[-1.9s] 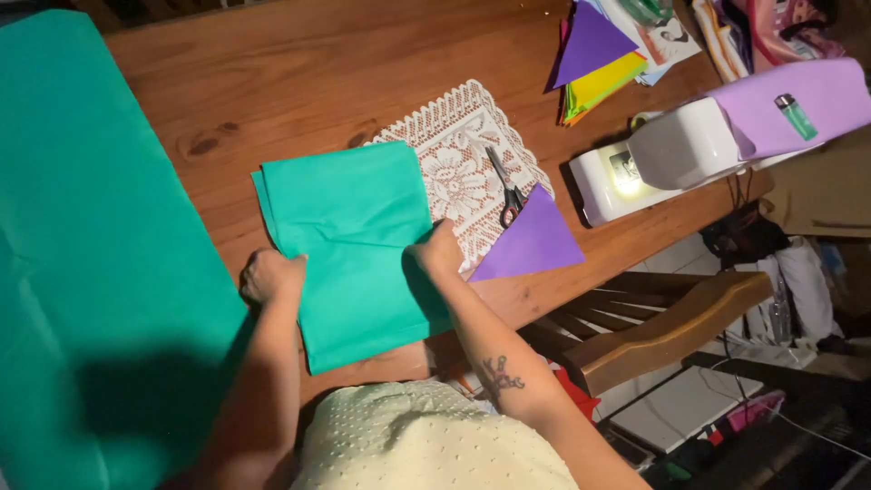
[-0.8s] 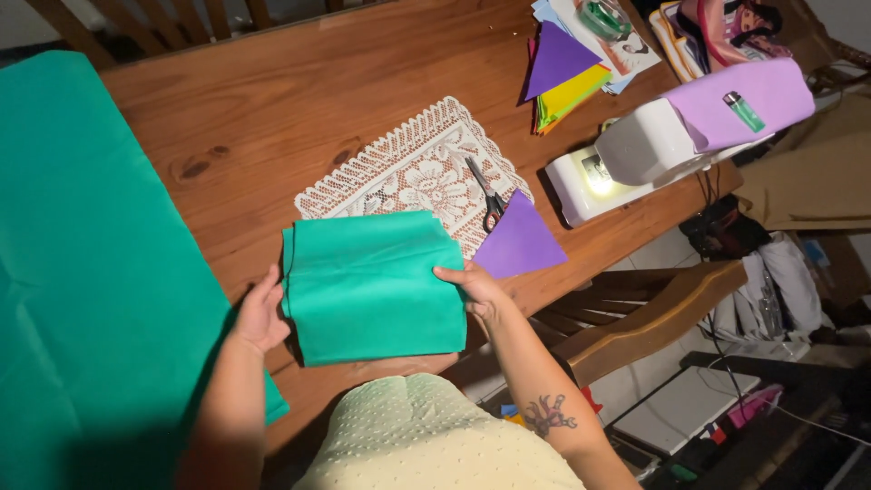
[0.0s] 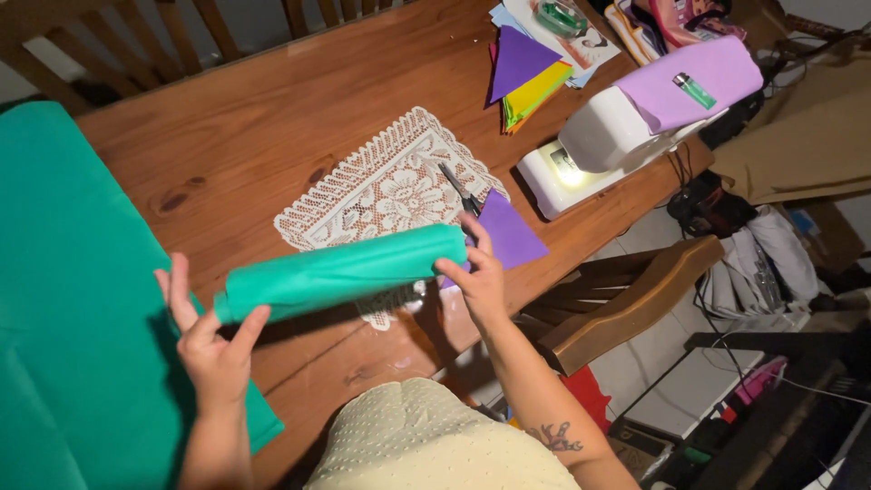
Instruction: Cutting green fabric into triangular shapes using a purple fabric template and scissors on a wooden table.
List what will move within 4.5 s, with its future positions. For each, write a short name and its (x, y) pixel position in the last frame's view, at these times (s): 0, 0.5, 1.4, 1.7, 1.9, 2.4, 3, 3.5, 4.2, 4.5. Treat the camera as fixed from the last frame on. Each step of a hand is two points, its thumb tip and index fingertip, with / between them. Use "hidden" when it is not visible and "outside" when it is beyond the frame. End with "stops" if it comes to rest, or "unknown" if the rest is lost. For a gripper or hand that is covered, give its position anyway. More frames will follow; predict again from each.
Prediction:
green fabric strip: (343, 272) (362, 330) (343, 298) (345, 295) (345, 295) (345, 295) (346, 291) (343, 287) stops
left hand: (261, 305)/(254, 317) (295, 290)/(269, 295) (234, 268)/(259, 294) (272, 268)/(265, 289) (289, 278)/(277, 285) (292, 284)/(281, 288) (288, 288)/(278, 286) (360, 287)/(359, 262) (355, 286)/(346, 257) (338, 291)/(320, 260)
right hand: (438, 261)/(438, 265) (405, 257)/(423, 268) (391, 282)/(394, 266) (393, 273)/(394, 258) (393, 276)/(393, 262) (397, 279)/(406, 258) (400, 266)/(406, 252) (398, 267)/(407, 248) (350, 264)/(344, 239) (369, 252)/(364, 224)

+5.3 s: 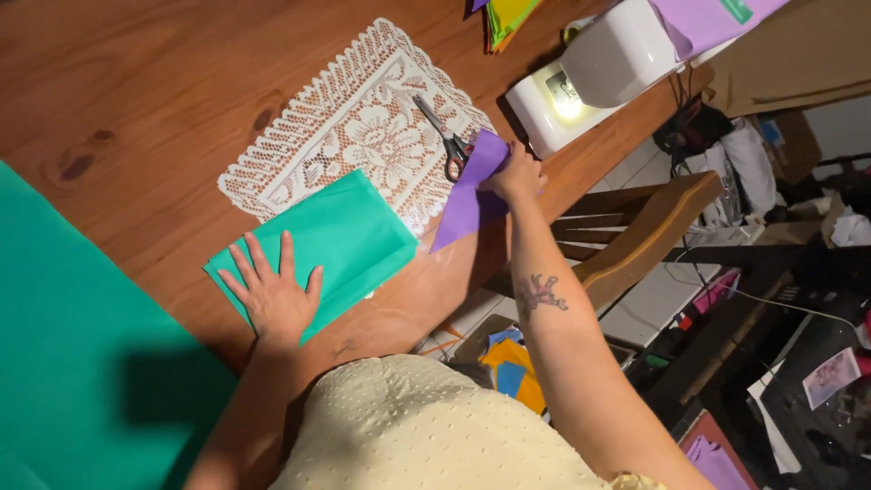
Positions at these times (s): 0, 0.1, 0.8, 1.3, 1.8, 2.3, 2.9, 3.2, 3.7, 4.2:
purple fabric triangle template: (474, 188) (472, 196) (318, 258) (322, 258) (326, 255) (328, 252) (322, 258) (326, 253) (330, 249) (332, 251)
left hand: (318, 265)/(286, 231) (318, 266)/(286, 232) (307, 273)/(280, 237) (304, 269)/(278, 235) (306, 268)/(280, 237) (233, 282)/(230, 254) (364, 233)/(360, 212) (363, 240)/(367, 220) (373, 230)/(365, 199) (376, 231)/(365, 195)
right hand: (480, 191)/(515, 142) (496, 180)/(501, 165) (340, 241)/(346, 222) (349, 238)/(362, 215) (355, 237)/(371, 215) (352, 235)/(371, 214) (358, 232)/(375, 218) (370, 237)/(388, 232) (379, 241)/(392, 244) (384, 244)/(398, 243)

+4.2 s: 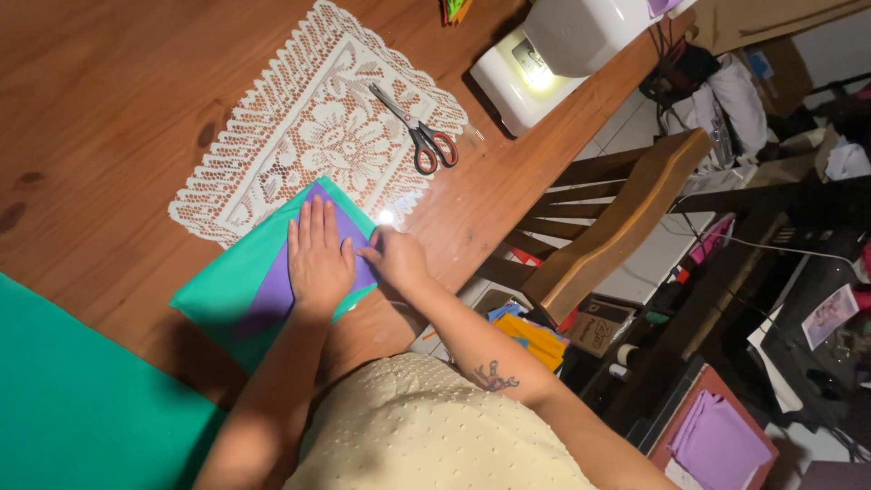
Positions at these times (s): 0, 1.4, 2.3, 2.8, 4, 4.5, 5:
purple fabric triangle template: (305, 267) (313, 262) (314, 263) (314, 263) (314, 263) (314, 263) (324, 221)
left hand: (348, 239)/(330, 203) (356, 240)/(337, 204) (356, 239)/(334, 202) (356, 238)/(335, 201) (362, 244)/(334, 206) (360, 240)/(335, 202) (335, 329)/(331, 309)
right hand: (360, 250)/(376, 247) (376, 276)/(377, 269) (391, 217)/(394, 219) (388, 249)/(391, 264) (431, 192)/(431, 188) (386, 216)/(384, 212) (383, 185)/(375, 183)

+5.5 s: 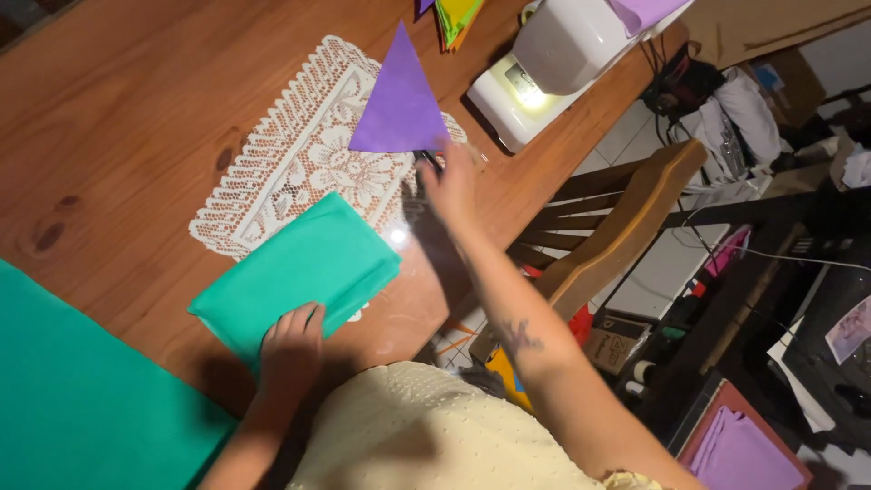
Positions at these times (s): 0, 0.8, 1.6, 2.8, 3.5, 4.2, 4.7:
green fabric strip: (294, 279) (247, 255) (273, 257) (230, 318) (274, 306) (269, 314) (270, 303)
left hand: (318, 328)/(322, 309) (143, 280)/(106, 260) (180, 267)/(158, 250) outside (47, 448)/(35, 462) (44, 441)/(31, 459) (48, 423)/(40, 434)
right hand: (420, 161)/(433, 143) (350, 267)/(378, 234) (367, 258)/(383, 260) (448, 184)/(476, 195) (452, 184)/(461, 189) (456, 181)/(466, 188) (474, 168)/(482, 175)

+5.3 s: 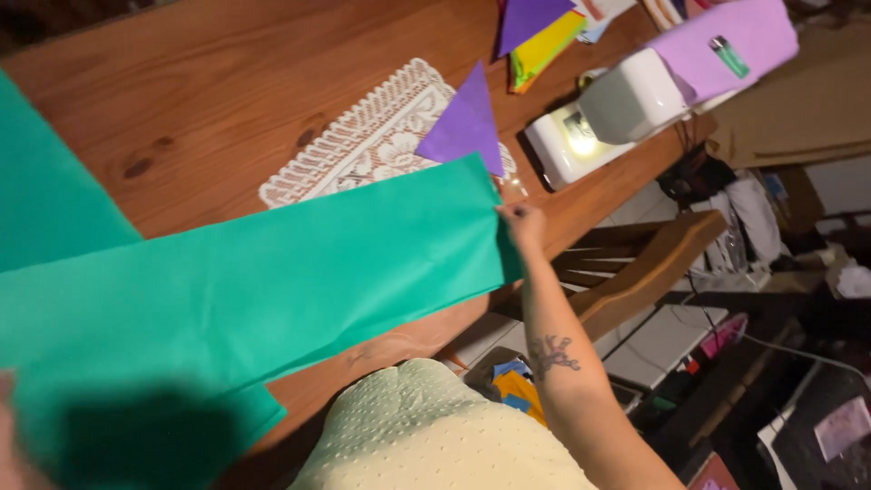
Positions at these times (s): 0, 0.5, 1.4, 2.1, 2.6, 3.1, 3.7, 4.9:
green fabric strip: (259, 302) (217, 294) (209, 277) (209, 277) (211, 273) (215, 292) (223, 301) (232, 304)
black and red scissors: (486, 178) (486, 178) (486, 191) (516, 332) (483, 327) (469, 335) (479, 344) (498, 325)
right hand: (493, 205)/(501, 213) (421, 226)/(432, 229) (470, 222)/(484, 228) (483, 354)/(461, 378) (456, 345)/(430, 369) (444, 351)/(426, 373) (445, 357)/(438, 376) (448, 333)/(445, 352)

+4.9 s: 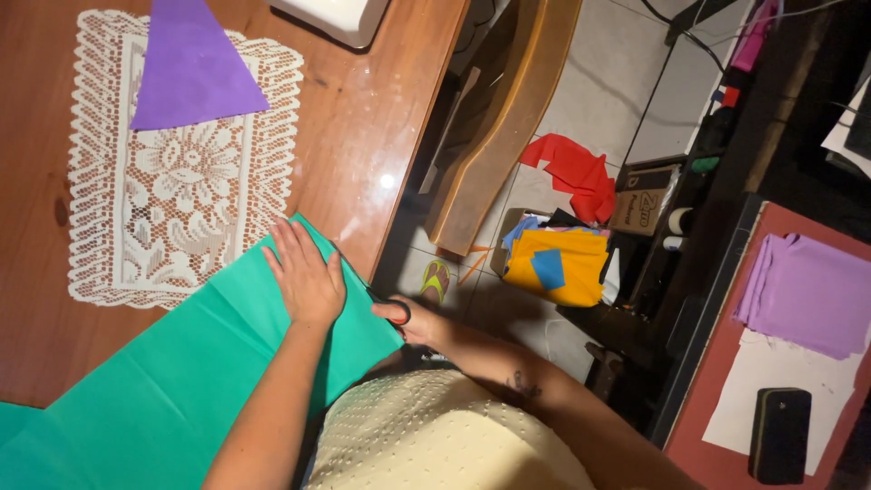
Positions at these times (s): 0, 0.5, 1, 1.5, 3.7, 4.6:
green fabric strip: (184, 388) (198, 398) (200, 371) (176, 350) (210, 294) (238, 307)
black and red scissors: (370, 293) (368, 275) (334, 211) (316, 133) hidden (266, 161)
left hand: (338, 251)/(297, 223) (378, 287)/(333, 244) (333, 235)/(292, 205) (349, 293)/(330, 263) outside (126, 408)/(116, 417)
right hand: (367, 303)/(376, 322) (377, 284)/(382, 308) (352, 244)/(361, 242) (337, 157)/(339, 152) (263, 151)/(278, 127) (218, 286)/(197, 247)

